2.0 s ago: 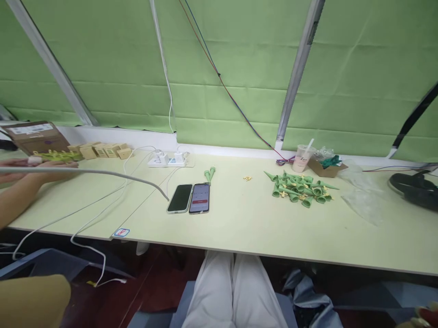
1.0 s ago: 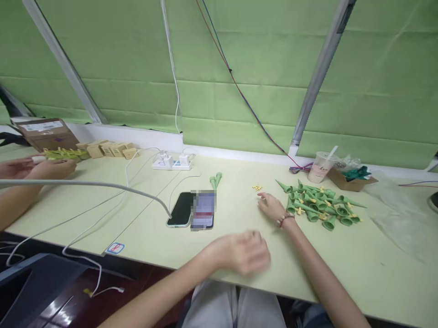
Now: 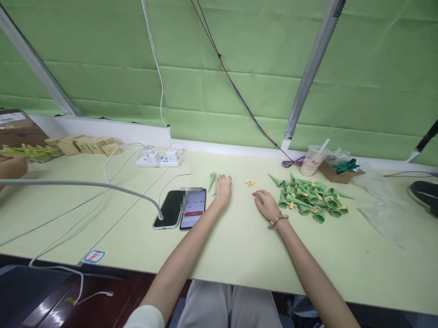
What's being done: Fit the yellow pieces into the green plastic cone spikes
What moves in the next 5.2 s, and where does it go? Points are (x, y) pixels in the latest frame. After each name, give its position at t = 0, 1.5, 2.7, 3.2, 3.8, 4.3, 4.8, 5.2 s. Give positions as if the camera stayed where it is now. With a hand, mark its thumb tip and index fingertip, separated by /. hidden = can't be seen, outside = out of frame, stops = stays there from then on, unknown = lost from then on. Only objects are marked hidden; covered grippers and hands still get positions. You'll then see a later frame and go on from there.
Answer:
green plastic cone spike: (218, 189) (237, 198) (238, 200) (237, 201) (235, 199) (236, 195) (239, 197) (239, 197)
small yellow plastic valve piece: hidden (262, 194) (252, 192) (244, 197) (242, 199) (239, 198) (240, 201) (242, 203)
left hand: (228, 183)/(231, 182) (232, 186)/(243, 184) (237, 181)/(244, 188) (235, 185)/(245, 191) (231, 187)/(242, 191) (234, 187)/(239, 191) (238, 189)/(243, 194) (234, 188)/(242, 193)
right hand: (257, 199)/(253, 196) (263, 188)/(258, 191) (251, 192)/(249, 189) (245, 197)/(243, 196) (243, 199)/(241, 198) (240, 199)/(238, 200) (241, 200)/(243, 212) (240, 195)/(245, 210)

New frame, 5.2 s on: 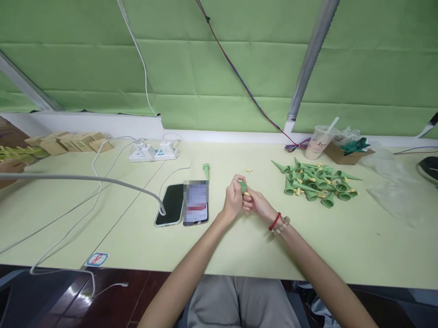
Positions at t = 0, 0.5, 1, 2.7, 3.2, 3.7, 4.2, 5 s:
small yellow plastic valve piece: (245, 180) (245, 180) (245, 180) (245, 180) (245, 180) (245, 180) (245, 184) (245, 192)
right hand: (244, 186)/(250, 201) (245, 194)/(242, 201) (247, 191)/(244, 198) (245, 193)/(247, 202) (246, 188)/(251, 202) (248, 186)/(248, 205) (246, 183)/(246, 179) (244, 195)/(242, 192)

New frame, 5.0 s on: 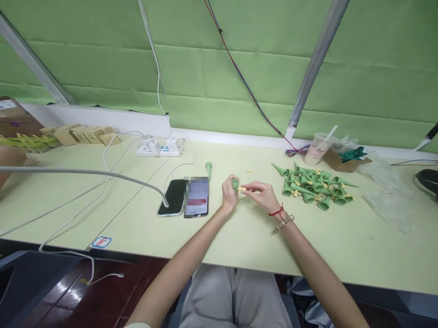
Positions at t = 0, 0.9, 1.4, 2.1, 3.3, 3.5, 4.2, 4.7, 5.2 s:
small yellow plastic valve piece: (244, 190) (248, 208) (257, 226) (254, 188) (244, 189) (245, 191) (247, 193) (245, 192) (244, 191)
right hand: (243, 191)/(241, 189) (242, 188)/(242, 198) (260, 224)/(251, 215) (251, 189)/(248, 182) (242, 193)/(242, 189) (246, 185)/(246, 200) stops

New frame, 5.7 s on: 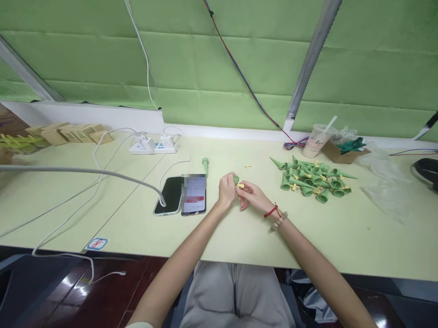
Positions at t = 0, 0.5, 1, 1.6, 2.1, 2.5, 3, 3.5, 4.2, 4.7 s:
green plastic cone spike: (236, 181) (236, 181) (231, 181) (228, 182) (237, 181) (301, 154) (293, 165) hidden hidden hidden
green plastic cone spike: (205, 165) (205, 165) (205, 165) (205, 165) (205, 165) (205, 165) (224, 170) (242, 176) (244, 182) (241, 187)
small yellow plastic valve piece: (243, 186) hidden hidden hidden hidden (227, 185) (227, 185) hidden hidden hidden
small yellow plastic valve piece: (247, 166) (247, 166) (247, 166) (247, 166) (247, 166) (247, 166) (247, 166) (250, 171) (255, 178) (256, 176)
left hand: (232, 176)/(235, 185) (233, 171)/(235, 186) (237, 179)/(236, 186) (234, 180)/(233, 188) (233, 174)/(236, 172) (223, 165)/(217, 161) (204, 161)/(209, 159) (240, 166)/(237, 158) (242, 171)/(251, 177) (244, 175)/(246, 174)
right hand: (236, 190)/(239, 193) (243, 185)/(242, 191) (241, 183)/(244, 193) (237, 184)/(241, 194) (238, 186)/(234, 176) (297, 153)/(303, 146) (298, 165)/(290, 162) (245, 171)/(241, 172) (256, 178)/(255, 173) (257, 174)/(255, 175)

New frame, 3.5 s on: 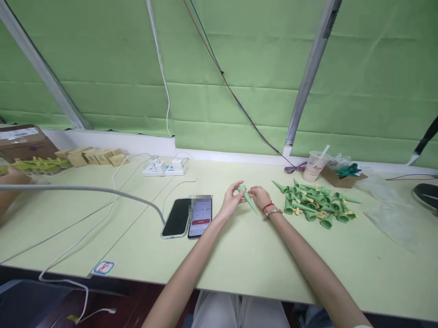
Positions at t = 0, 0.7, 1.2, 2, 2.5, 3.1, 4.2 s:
green plastic cone spike: (248, 198) (251, 204) (249, 208) (250, 210) (245, 209) (245, 209) (247, 204)
small yellow plastic valve piece: (256, 193) (261, 200) (261, 198) (261, 199) (261, 201) (255, 202) (252, 210)
left hand: (246, 189)/(244, 181) (248, 194)/(256, 199) (250, 197)/(252, 196) (248, 196)/(252, 191) (241, 189)/(254, 198) (234, 188)/(249, 199) (239, 195)/(249, 203)
right hand: (250, 193)/(247, 194) (261, 200)/(260, 195) (262, 196)/(260, 197) (257, 203)/(258, 195) (258, 200)/(256, 196) (257, 201)/(253, 199) (250, 211)/(250, 210)

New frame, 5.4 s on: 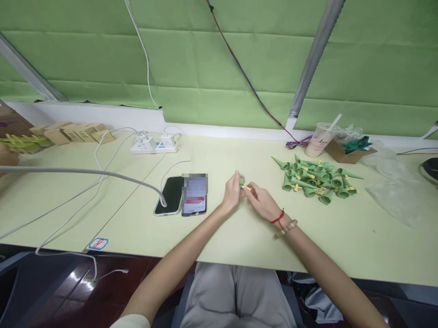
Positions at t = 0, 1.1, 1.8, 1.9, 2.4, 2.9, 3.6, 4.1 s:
green plastic cone spike: (242, 182) hidden (244, 185) (241, 192) (244, 186) (241, 184) (226, 176) (222, 177)
small yellow plastic valve piece: (247, 188) (246, 191) (246, 190) (248, 189) (248, 192) (244, 188) (230, 177) (226, 177)
right hand: (245, 188)/(245, 195) (246, 191)/(246, 199) (246, 186)/(250, 201) (245, 190)/(246, 197) (244, 192)/(248, 206) (248, 185)/(245, 198) (247, 185)/(244, 190) (230, 187)/(229, 187)

